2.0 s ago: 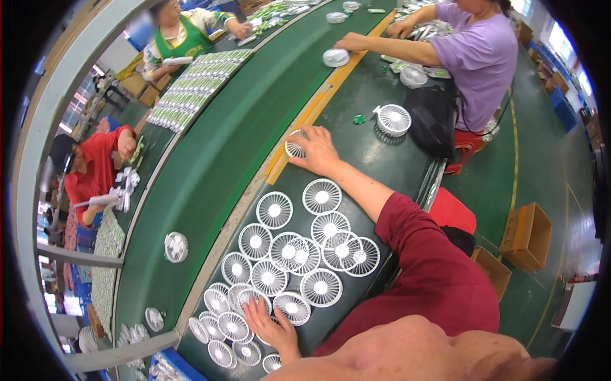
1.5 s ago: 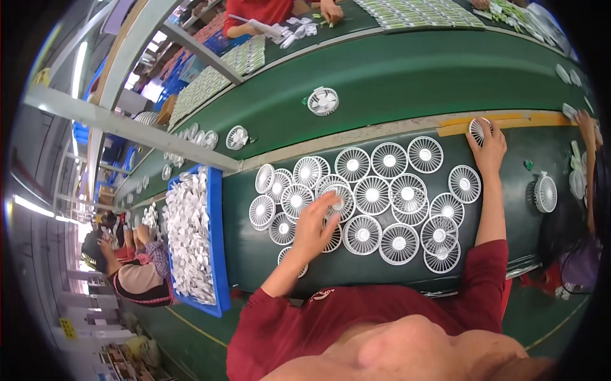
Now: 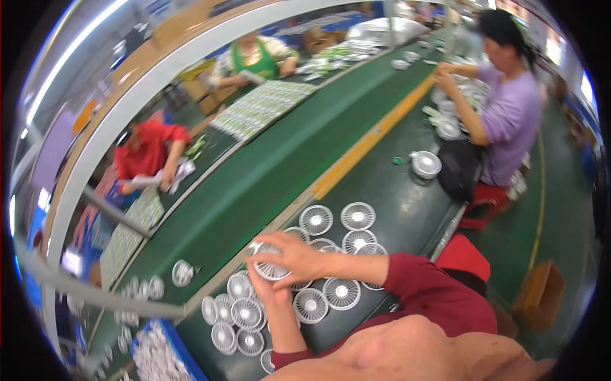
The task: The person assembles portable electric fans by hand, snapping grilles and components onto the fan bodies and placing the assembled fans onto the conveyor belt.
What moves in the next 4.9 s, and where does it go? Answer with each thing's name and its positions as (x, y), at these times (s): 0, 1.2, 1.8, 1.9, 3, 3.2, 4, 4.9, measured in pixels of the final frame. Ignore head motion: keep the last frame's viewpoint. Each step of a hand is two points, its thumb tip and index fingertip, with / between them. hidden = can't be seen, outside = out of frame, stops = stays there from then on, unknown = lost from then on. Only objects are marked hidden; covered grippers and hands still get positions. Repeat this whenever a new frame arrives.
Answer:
white round fan grille: (272, 264) (270, 185) stops
white fan body with blades: (268, 262) (271, 188) stops
white fan body with blades: (182, 273) (182, 273) (182, 273) (182, 273) (182, 273) (182, 273) (224, 238) (256, 275)
white round fan grille: (368, 262) (368, 262) (365, 259) (365, 258) (312, 249) (320, 234) (294, 223) (254, 273)
left hand: (245, 260)/(258, 246) (361, 303)/(354, 278) (352, 286)/(340, 264) (351, 286)/(339, 263) (263, 271)/(250, 258) (238, 255)/(227, 243) (219, 232)/(215, 232) (225, 282)/(228, 262)
right hand: (275, 285)/(252, 259) (334, 217)/(325, 201) (378, 285)/(356, 269) (378, 282)/(358, 268) (311, 243)/(298, 233) (316, 222)/(306, 226) (294, 223)/(285, 210) (256, 296)/(231, 255)

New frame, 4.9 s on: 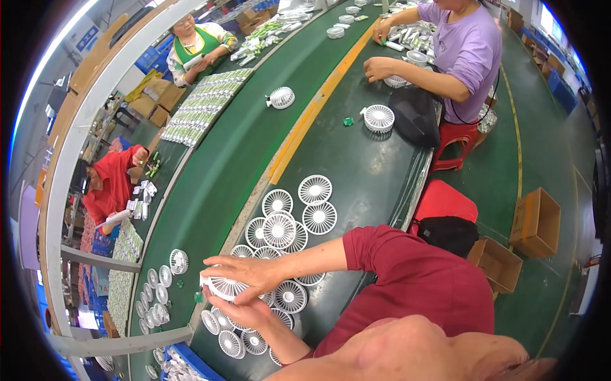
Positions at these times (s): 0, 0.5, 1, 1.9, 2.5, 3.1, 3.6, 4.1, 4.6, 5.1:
white fan body with blades: (224, 290) (224, 284) (230, 193) (233, 175) stops
white round fan grille: (228, 285) (228, 282) (235, 186) (231, 174) stops
white fan body with blades: (179, 261) (179, 261) (179, 261) (212, 241) (232, 272) (220, 266) (216, 196) stops
white round fan grille: hidden hidden (283, 200) (249, 229) (225, 276) (214, 268) (214, 195) stops
white fan body with blades: hidden hidden (160, 303) (160, 303) (160, 303) (160, 303) (169, 283) (174, 281) (176, 298) (187, 338)
white round fan grille: (165, 276) (165, 276) (165, 276) (165, 276) (165, 276) (165, 276) (165, 276) (197, 214) (191, 233) (194, 265)
left hand: (209, 299)/(206, 279) (222, 296)/(208, 284) (199, 260)/(195, 257) (194, 249)/(198, 243) (215, 282)/(217, 264) (223, 268)/(218, 262) (186, 264)/(174, 259) (180, 266)/(177, 262) (179, 286)/(180, 278) (189, 293)/(188, 283)
right hand: (241, 304)/(204, 273) (237, 306)/(210, 273) (239, 196)/(230, 170) (266, 225)/(240, 220) (244, 288)/(218, 270) (232, 269)/(215, 254) (231, 176)/(222, 162) (204, 235)/(193, 224) (184, 240)/(187, 236) (192, 262)/(176, 252)

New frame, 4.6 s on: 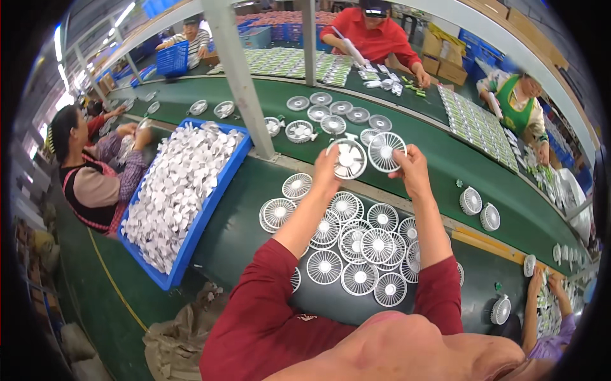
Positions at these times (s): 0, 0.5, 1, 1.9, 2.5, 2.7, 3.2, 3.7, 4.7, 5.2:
white fan body with blades: (347, 159) (321, 192) (283, 197) (437, 183) (493, 195) stops
white round fan grille: (387, 152) (340, 187) (278, 198) (439, 181) (494, 195) stops
white fan body with blades: (300, 131) (300, 131) (300, 131) (300, 131) (348, 157) (347, 153) (358, 176) (366, 171) (481, 183) (481, 183)
white round fan grille: (370, 138) (370, 138) (370, 138) (370, 138) (411, 153) (393, 147) (365, 174) (378, 170) (483, 182) (483, 182)
white fan body with blades: (271, 127) (271, 127) (271, 127) (271, 127) (271, 127) (271, 127) (271, 127) (271, 127) (339, 154) (345, 154)
stack of white fan grilles: hidden hidden hidden hidden (420, 136) (420, 136) (420, 136) (420, 136) (443, 152) (414, 134)
left hand: (331, 146)/(337, 145) (336, 164)/(344, 161) (329, 165)/(340, 157) (351, 162)/(341, 140) (340, 147)/(336, 142) (334, 144)/(333, 145) (343, 158)/(362, 159) (358, 177)/(350, 153) (352, 160)/(342, 135) (358, 159)/(348, 138)
right hand: (391, 152)/(393, 154) (381, 170)/(385, 149) (337, 195)/(347, 157) (432, 178)/(446, 167) (404, 165)/(412, 161) (397, 149)/(399, 148) (355, 186)/(359, 158) (367, 173)/(356, 160) (431, 156)/(442, 144) (401, 138)/(412, 129)

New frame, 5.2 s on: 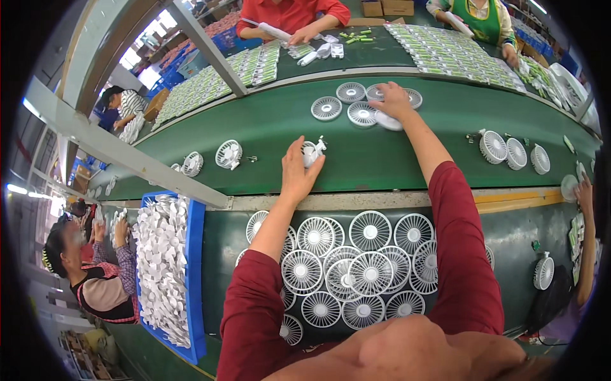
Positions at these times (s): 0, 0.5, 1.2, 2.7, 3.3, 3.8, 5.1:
white fan body with blades: (308, 154) (316, 152) (312, 155) (276, 137) (282, 196) (331, 278) (256, 301)
white fan body with blades: (228, 154) (228, 154) (228, 154) (280, 144) (278, 196) (327, 250) hidden
stack of white fan grilles: (379, 93) (357, 87) (351, 86) (404, 100) (454, 155) (478, 240) hidden
left hand: (320, 160)/(299, 139) (325, 156)/(305, 136) (319, 156)/(300, 135) (287, 149)/(267, 123) (289, 205)/(269, 164) (335, 269)/(328, 225) (309, 197)/(334, 185)
right hand: (367, 104)/(376, 87) (349, 97)/(358, 79) (350, 104)/(351, 79) (406, 122)/(408, 81) (448, 180)/(459, 129) (474, 263)/(485, 221) (346, 234)/(338, 203)

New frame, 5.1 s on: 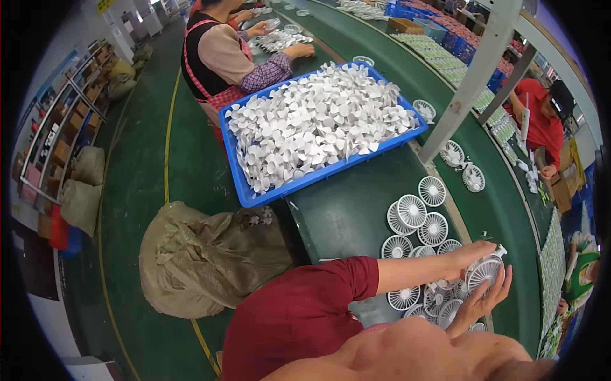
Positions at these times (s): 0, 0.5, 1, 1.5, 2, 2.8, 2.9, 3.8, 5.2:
white fan body with blades: (482, 270) (483, 262) (486, 254) (470, 261) hidden hidden hidden (522, 330) (522, 330)
white round fan grille: (485, 275) (488, 266) (492, 258) (471, 262) hidden hidden hidden (524, 329) (524, 329)
white fan body with blades: (474, 178) (474, 178) (474, 178) (474, 178) (474, 178) (474, 178) (474, 178) (497, 239) (482, 255)
left hand: (491, 244)/(495, 253) (491, 261)/(495, 249) (493, 252)/(497, 240) (490, 296)/(505, 279) (473, 333)/(460, 359) (455, 303)/(479, 299) (450, 303)/(475, 303) (493, 316)/(501, 314) (482, 227)/(494, 238)
right hand: (488, 280)/(501, 266) (486, 267)/(504, 254) (491, 272)/(501, 251) (503, 260)/(501, 253) (472, 259)/(476, 250) (463, 287)/(478, 264) (462, 289)/(478, 266) (494, 259)/(501, 253) (458, 298)/(474, 283)

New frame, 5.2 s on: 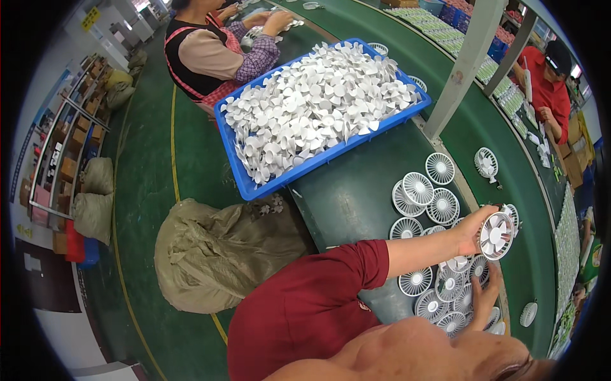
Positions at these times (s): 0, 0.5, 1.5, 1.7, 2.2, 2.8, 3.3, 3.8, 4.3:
white fan body with blades: (496, 235) (495, 241) (482, 268) (486, 262) (482, 257) (524, 334) stops
white round fan grille: (479, 271) (479, 273) (486, 270) (489, 265) (484, 258) (526, 335) stops
white fan body with blades: (511, 219) (511, 219) (511, 219) (511, 219) (511, 219) (511, 219) (511, 219) (540, 310) (542, 293)
white fan body with blades: (486, 163) (486, 163) (486, 163) (486, 163) (486, 163) (486, 163) (528, 243) (540, 303) (542, 281)
left hand: (495, 206)/(508, 217) (495, 208)/(507, 224) (496, 244)/(499, 253) (494, 260)/(497, 250) (489, 276)/(498, 250) (494, 226)/(511, 200) (501, 231)/(517, 203) (507, 285)/(523, 271) (508, 257)/(517, 240)
right hand: (474, 280)/(490, 265) (473, 276)/(493, 257) (478, 273)/(497, 259) (489, 278)/(504, 254) (494, 269)/(495, 250) (508, 311)/(520, 311) (501, 331)/(508, 334) (504, 323)/(510, 326) (509, 319)/(513, 324)

